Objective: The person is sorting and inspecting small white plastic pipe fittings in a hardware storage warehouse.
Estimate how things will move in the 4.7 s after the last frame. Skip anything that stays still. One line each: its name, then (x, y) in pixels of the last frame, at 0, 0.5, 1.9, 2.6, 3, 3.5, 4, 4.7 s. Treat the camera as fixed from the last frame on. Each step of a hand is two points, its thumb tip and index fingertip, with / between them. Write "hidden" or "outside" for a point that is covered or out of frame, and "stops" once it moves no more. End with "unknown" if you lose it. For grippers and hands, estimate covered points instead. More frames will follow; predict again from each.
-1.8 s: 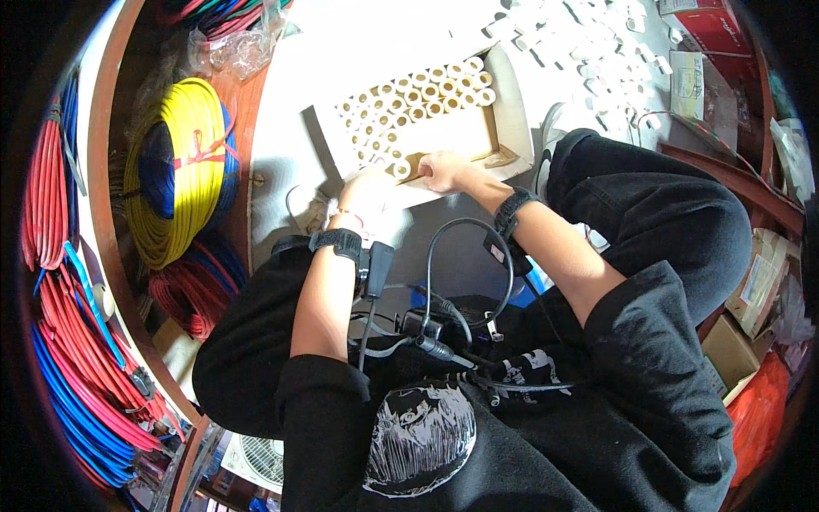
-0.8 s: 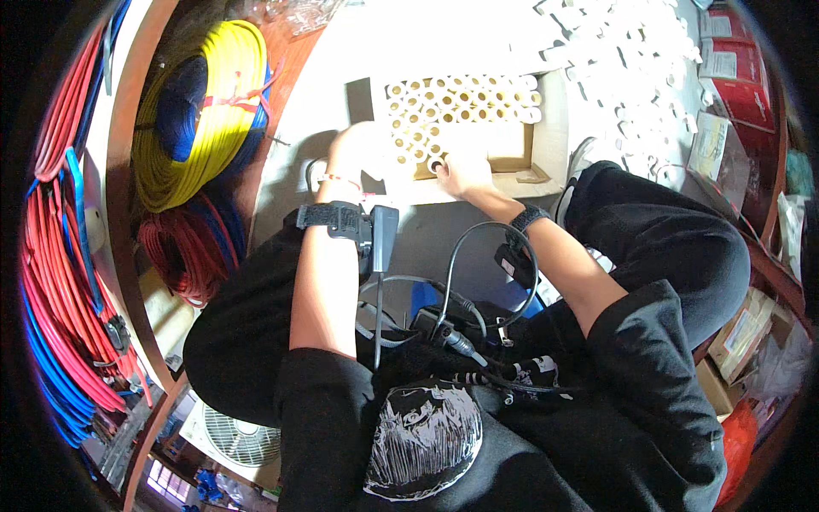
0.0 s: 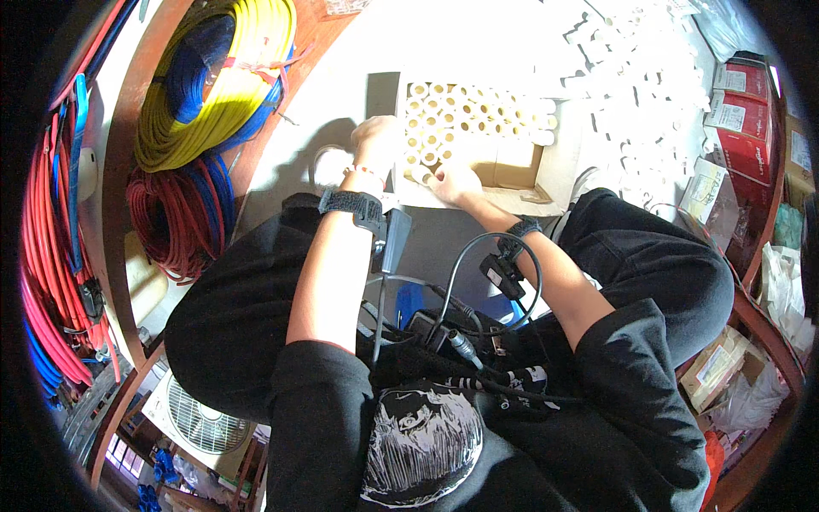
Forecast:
white plastic pipe fitting: (431, 178) (430, 177) (440, 170) (440, 168) (441, 168) (457, 154) (460, 153) (452, 167)
right hand: (421, 175)/(437, 187) (426, 177)/(431, 187) (432, 179)/(439, 185) (433, 176)/(437, 182) (432, 175)/(438, 182) (451, 157)/(457, 165) (449, 155)/(458, 165) (456, 169)/(465, 173)

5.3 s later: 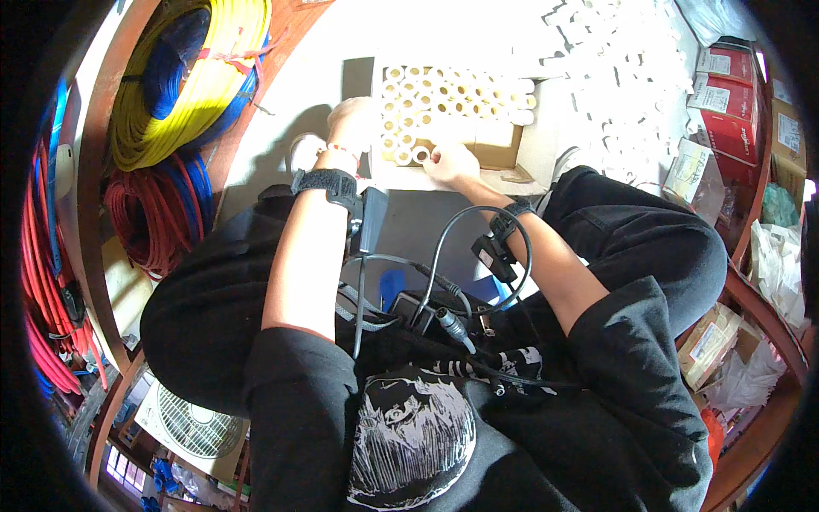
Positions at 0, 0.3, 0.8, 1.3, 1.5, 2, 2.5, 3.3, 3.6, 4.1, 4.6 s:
white plastic pipe coupling: hidden hidden hidden hidden hidden hidden (584, 109) (586, 61) (636, 23) (653, 326) (612, 462)
left hand: (373, 130)/(369, 137) (374, 130)/(370, 136) (373, 127)/(368, 136) (375, 129)/(370, 137) (371, 129)/(366, 137) (380, 121)/(376, 131) (351, 141)/(348, 136) (362, 147)/(348, 140) (419, 57)/(403, 44) (574, 235)/(624, 153) (579, 156)/(573, 114)
right hand: (427, 161)/(434, 168) (431, 147)/(435, 136) (433, 153)/(430, 130) (429, 158)/(430, 148) (430, 158)/(430, 150) (473, 120)/(477, 118) (584, 112)/(592, 106) (583, 58)/(581, 58) (632, 23)/(628, 18) (685, 315)/(671, 306) (643, 431)/(634, 433)

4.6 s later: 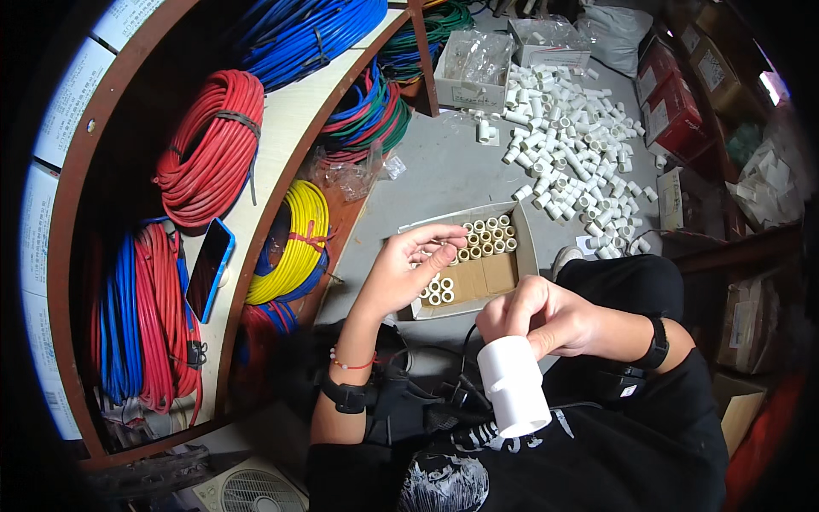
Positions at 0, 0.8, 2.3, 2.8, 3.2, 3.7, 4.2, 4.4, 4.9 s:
white plastic pipe coupling: (514, 385) (474, 295) (438, 370) (452, 241) (469, 251) (504, 268) (500, 339) (506, 357) (491, 334)
left hand: (458, 249)/(464, 232) (458, 343)/(473, 260) (373, 409)/(459, 331) (420, 251)/(447, 223) (459, 248)/(459, 241) (431, 235)/(434, 243) (437, 256)/(433, 257) (438, 249)/(439, 239) (436, 234)/(444, 238)
right hand: (527, 357)/(510, 354) (498, 285)/(493, 278) (494, 271)/(495, 268) (494, 232)/(476, 238) (477, 255)/(473, 251) (539, 262)/(462, 268) (550, 332)/(456, 331) (556, 348)/(455, 342) (535, 318)/(454, 310)

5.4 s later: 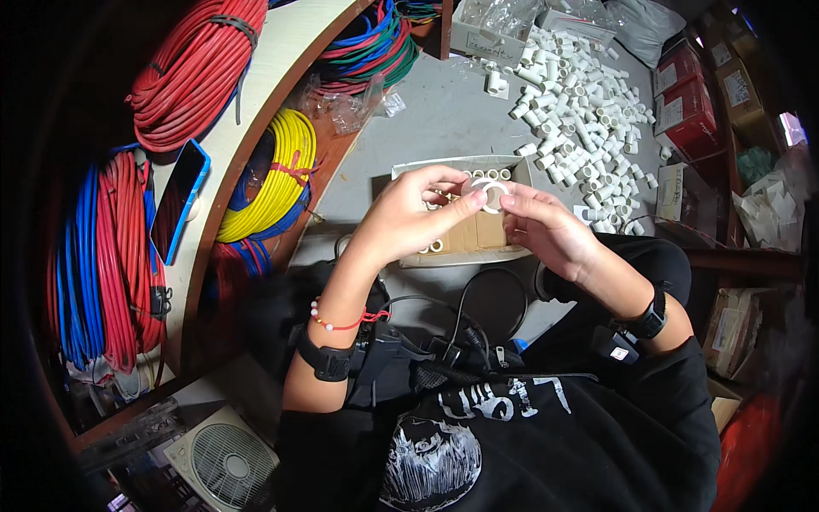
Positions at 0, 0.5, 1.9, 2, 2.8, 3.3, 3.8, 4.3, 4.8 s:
white plastic pipe coupling: (488, 195) (484, 195) (475, 179) (471, 179) (475, 178) (482, 176) (480, 178) (479, 200) (473, 210)
left hand: (481, 198)/(468, 187) (480, 192)/(479, 193) (467, 199)/(470, 167) (465, 198)/(467, 166) (470, 195)/(470, 167) (474, 214)/(470, 169) (468, 203)/(458, 151) (466, 214)/(461, 155) (471, 229)/(473, 166)
right hand: (506, 197)/(489, 196) (500, 200)/(485, 196) (502, 196)/(478, 171) (505, 195)/(482, 167) (495, 216)/(495, 194) (500, 197)/(497, 188) (494, 202)/(493, 190) (496, 223)/(493, 199) (493, 235)/(490, 209)

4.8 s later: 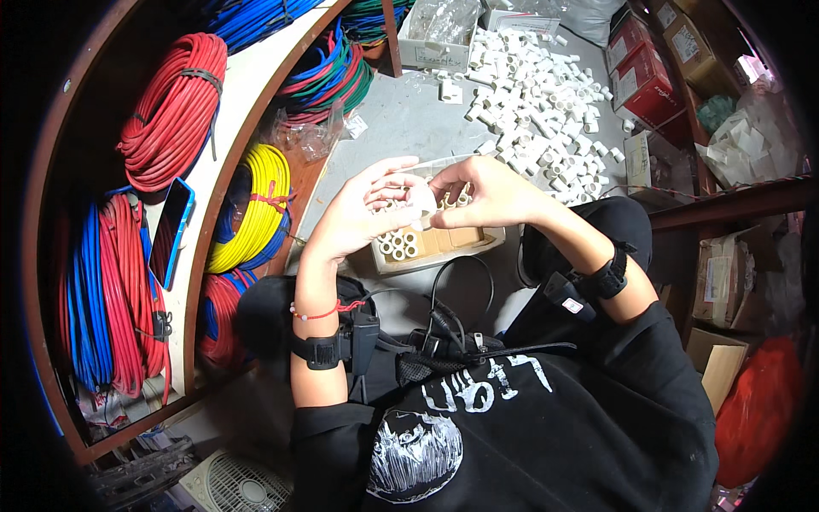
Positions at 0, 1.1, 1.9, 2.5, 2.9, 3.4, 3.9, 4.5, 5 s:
white plastic pipe coupling: (421, 202) (435, 201) (417, 164) (421, 156) (419, 151) (423, 155) (425, 156) (429, 158) (414, 164)
left hand: (418, 218)/(416, 164) (422, 213)/(422, 173) (407, 176)/(396, 146) (417, 180)/(399, 143) (413, 178)/(400, 141) (416, 176)/(400, 143) (417, 178)/(402, 146) (417, 182)/(399, 146) (404, 189)/(388, 152)
right hand: (443, 221)/(440, 201) (442, 203)/(441, 182) (428, 181)/(441, 130) (433, 173)/(456, 105) (431, 174)/(452, 109) (427, 186)/(446, 118) (427, 186)/(443, 119) (429, 187)/(440, 124) (422, 191)/(434, 129)

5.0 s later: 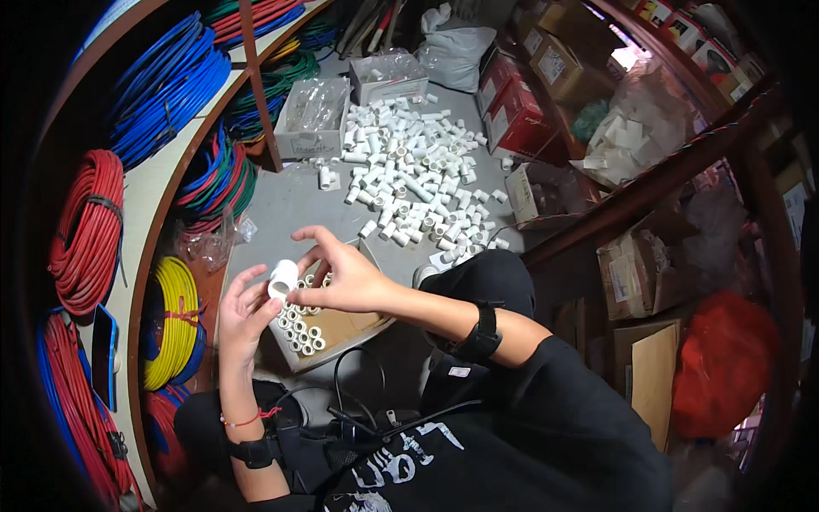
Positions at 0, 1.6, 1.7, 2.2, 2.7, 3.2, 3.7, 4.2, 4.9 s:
white plastic pipe coupling: (283, 280) (304, 305) (304, 304) (303, 285) (294, 286) (298, 290) (302, 294) (311, 310) (306, 313)
left hand: (279, 307)/(261, 271) (301, 327)/(283, 277) (298, 325)/(282, 275) (301, 313)/(277, 263) (290, 307)/(265, 259) (289, 308)/(266, 260) (291, 307)/(274, 264) (292, 300)/(299, 288) (278, 295)/(300, 291)
right hand: (293, 305)/(295, 243) (301, 318)/(294, 273) (299, 316)/(294, 275) (299, 289)/(306, 260) (294, 293)/(303, 261) (300, 302)/(295, 260) (306, 300)/(300, 268) (307, 285)/(306, 290) (295, 283)/(304, 302)

